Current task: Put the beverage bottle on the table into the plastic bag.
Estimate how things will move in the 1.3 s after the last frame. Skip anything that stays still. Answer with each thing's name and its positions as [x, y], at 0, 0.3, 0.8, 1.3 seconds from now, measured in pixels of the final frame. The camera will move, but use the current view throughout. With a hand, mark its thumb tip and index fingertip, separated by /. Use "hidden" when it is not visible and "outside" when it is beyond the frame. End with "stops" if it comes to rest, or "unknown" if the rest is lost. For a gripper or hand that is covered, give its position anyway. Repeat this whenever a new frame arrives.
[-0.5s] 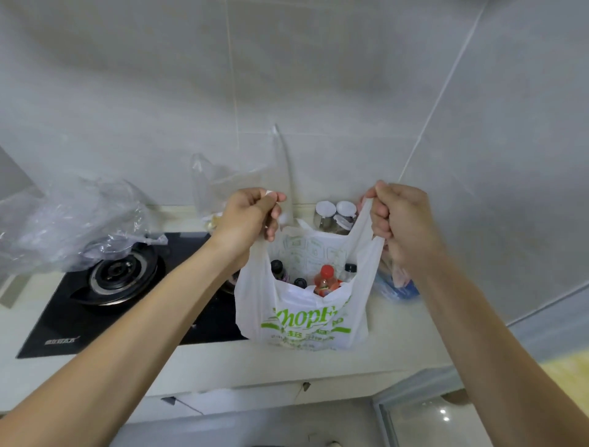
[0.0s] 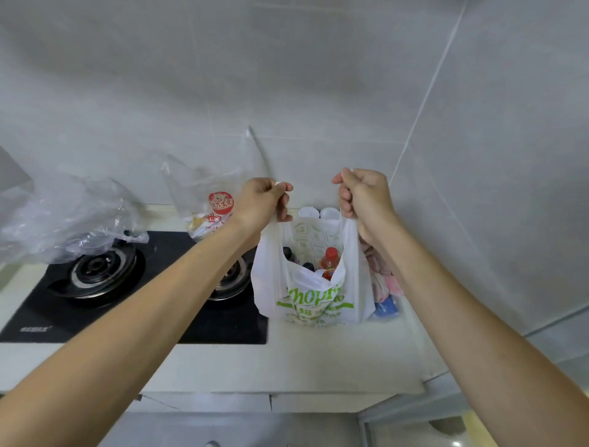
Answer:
white plastic shopping bag with green print, holding bottles: [311, 277] [315, 263] [307, 258] [307, 258]
left hand: [281, 187]/[290, 194] [291, 177]/[299, 184] [296, 176]/[300, 182] [294, 185]/[296, 190]
right hand: [345, 173]/[337, 185] [351, 171]/[343, 182] [329, 182]/[326, 190] [338, 198]/[335, 204]

